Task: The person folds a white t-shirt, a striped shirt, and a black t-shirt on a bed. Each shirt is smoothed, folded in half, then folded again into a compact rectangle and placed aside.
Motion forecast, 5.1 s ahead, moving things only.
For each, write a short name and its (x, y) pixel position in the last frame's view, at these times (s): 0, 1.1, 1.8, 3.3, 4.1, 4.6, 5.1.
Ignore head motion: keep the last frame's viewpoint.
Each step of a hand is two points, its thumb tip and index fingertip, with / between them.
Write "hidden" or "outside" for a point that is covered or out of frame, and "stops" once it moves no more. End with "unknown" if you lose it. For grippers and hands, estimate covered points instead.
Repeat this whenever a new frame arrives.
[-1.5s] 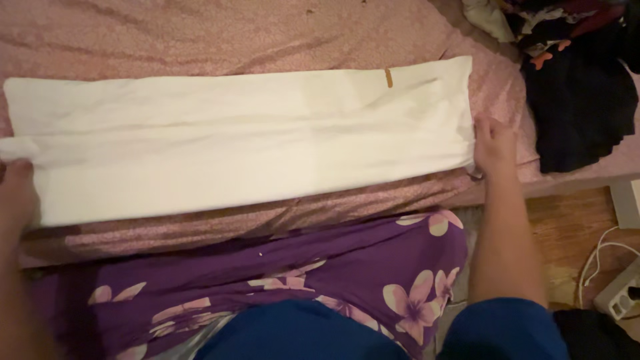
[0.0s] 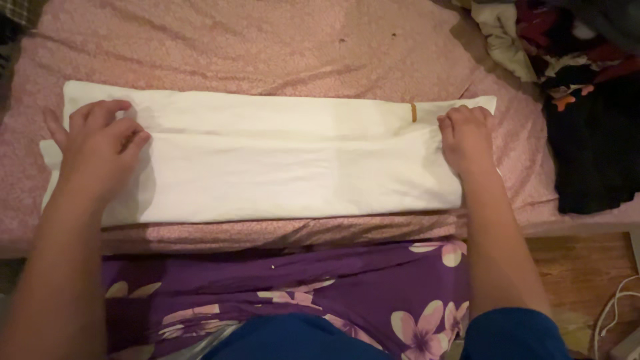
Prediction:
white t-shirt with orange tag: (275, 158) (290, 159) (331, 156) (345, 158) (305, 162) (308, 170) (346, 165)
left hand: (146, 139)/(139, 140) (99, 140)/(56, 117) (259, 145)/(246, 103) (233, 163)/(209, 131) (185, 179)/(184, 162) (268, 205)/(274, 153) (325, 174)/(315, 133)
right hand: (439, 117)/(443, 120) (385, 134)/(388, 115) (342, 157)/(324, 145) (314, 146)/(334, 119) (207, 173)/(206, 145) (328, 161)/(292, 138) (402, 144)/(393, 139)

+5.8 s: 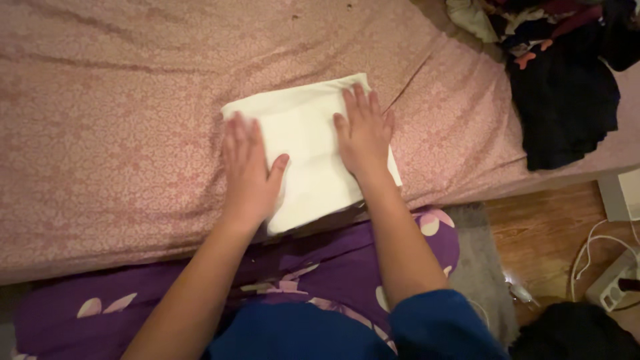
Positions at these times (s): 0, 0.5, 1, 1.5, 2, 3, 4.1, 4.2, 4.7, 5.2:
white t-shirt with orange tag: (310, 152) (302, 99) (249, 145) (256, 157) (253, 151) (148, 155) outside outside outside outside
left hand: (283, 158)/(250, 120) (268, 157)/(273, 129) (258, 213)/(249, 180) (191, 125)/(184, 124) (177, 96)/(158, 76) (92, 182)/(87, 160) outside outside outside outside
right hand: (337, 120)/(347, 93) (360, 116)/(326, 98) (335, 132)/(335, 120) (313, 132)/(315, 128) (315, 109)/(316, 99) (281, 121)/(263, 104) (196, 133)/(192, 109) (196, 131)/(193, 108) (197, 127)/(192, 105) (214, 121)/(208, 102)

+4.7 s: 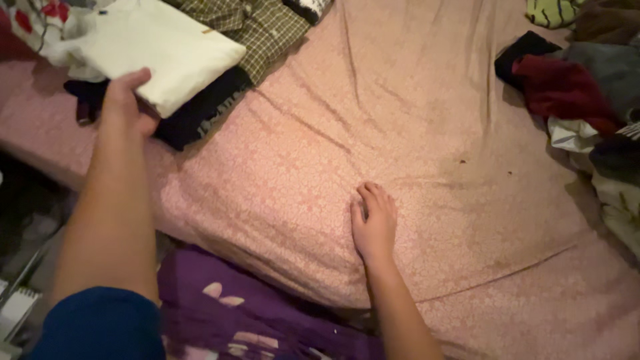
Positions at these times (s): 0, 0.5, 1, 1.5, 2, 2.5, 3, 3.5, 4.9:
white t-shirt with orange tag: (160, 50) outside outside (251, 4) (229, 122) outside (93, 290) (136, 314) (136, 314)
white pinstriped shirt with black lettering: hidden outside outside outside hidden hidden hidden hidden (540, 206)
left hand: (147, 70)/(153, 58) outside (236, 42)/(227, 24) (228, 35)/(240, 20) (199, 165)/(213, 130) outside (117, 329)/(115, 324) (289, 251)/(279, 214) (363, 184)/(382, 180)
right hand: (356, 205)/(361, 189) (369, 206)/(373, 192) (369, 206)/(372, 190) (367, 203)/(371, 188) (353, 219)/(355, 210) (378, 221)/(375, 212) (372, 225)/(370, 215) (396, 256)/(419, 231) (518, 344)/(506, 321)

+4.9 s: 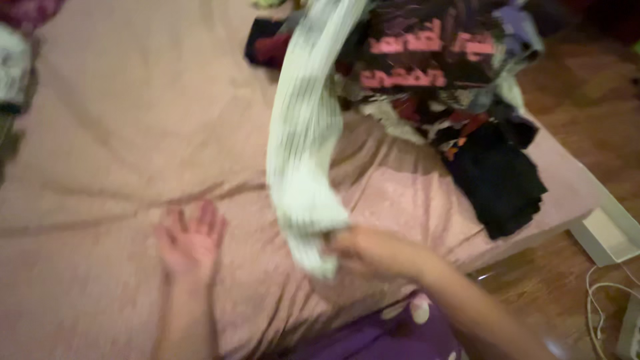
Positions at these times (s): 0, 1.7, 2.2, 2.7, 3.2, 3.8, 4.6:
white pinstriped shirt with black lettering: (305, 140) (242, 200) (246, 204) (242, 242) (234, 293) (248, 350) (234, 351)
black t-shirt with pink print: (430, 50) outside outside (382, 157) stops
left hand: (154, 224)/(177, 203) (217, 254)/(201, 234) (209, 252)/(199, 236) (146, 294)/(160, 281) (113, 309)/(105, 291) (156, 347)/(129, 322) (161, 322)/(159, 303)
right hand: (341, 260)/(327, 250) (637, 74)/outside (363, 71)/(374, 43) (305, 205)/(301, 199) (258, 229)/(270, 196) (276, 274)/(278, 256) (246, 271)/(233, 273)

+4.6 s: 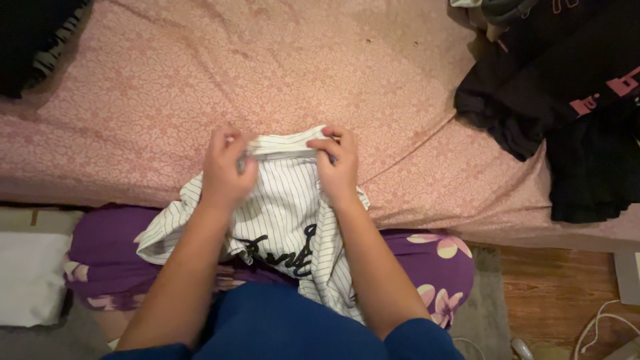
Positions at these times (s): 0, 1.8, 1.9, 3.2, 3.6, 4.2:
white pinstriped shirt with black lettering: (275, 220) outside outside outside outside (271, 4)
left hand: (247, 155)/(252, 138) outside outside outside (210, 69)/(157, 17) (143, 118)/(150, 87)
right hand: (324, 152)/(314, 147) outside outside outside (297, 81)/(307, 46) (395, 105)/(396, 96)

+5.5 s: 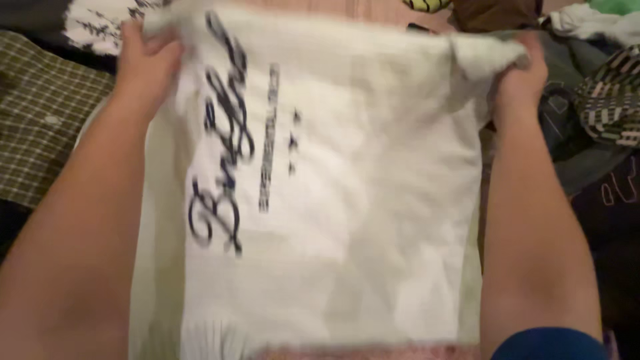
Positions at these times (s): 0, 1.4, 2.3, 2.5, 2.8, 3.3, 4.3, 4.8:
white pinstriped shirt with black lettering: (315, 175) (300, 259) (292, 320) (290, 329) (290, 325) (291, 318) (311, 267) (300, 280)
left hand: (183, 58)/(150, 28) outside/(138, 336) outside outside outside outside (165, 304)/(129, 281) (117, 353)/(109, 350)
right hand: (501, 53)/(510, 42) (418, 349)/(410, 331) outside outside outside outside (296, 289)/(286, 280) (255, 359)/(259, 342)

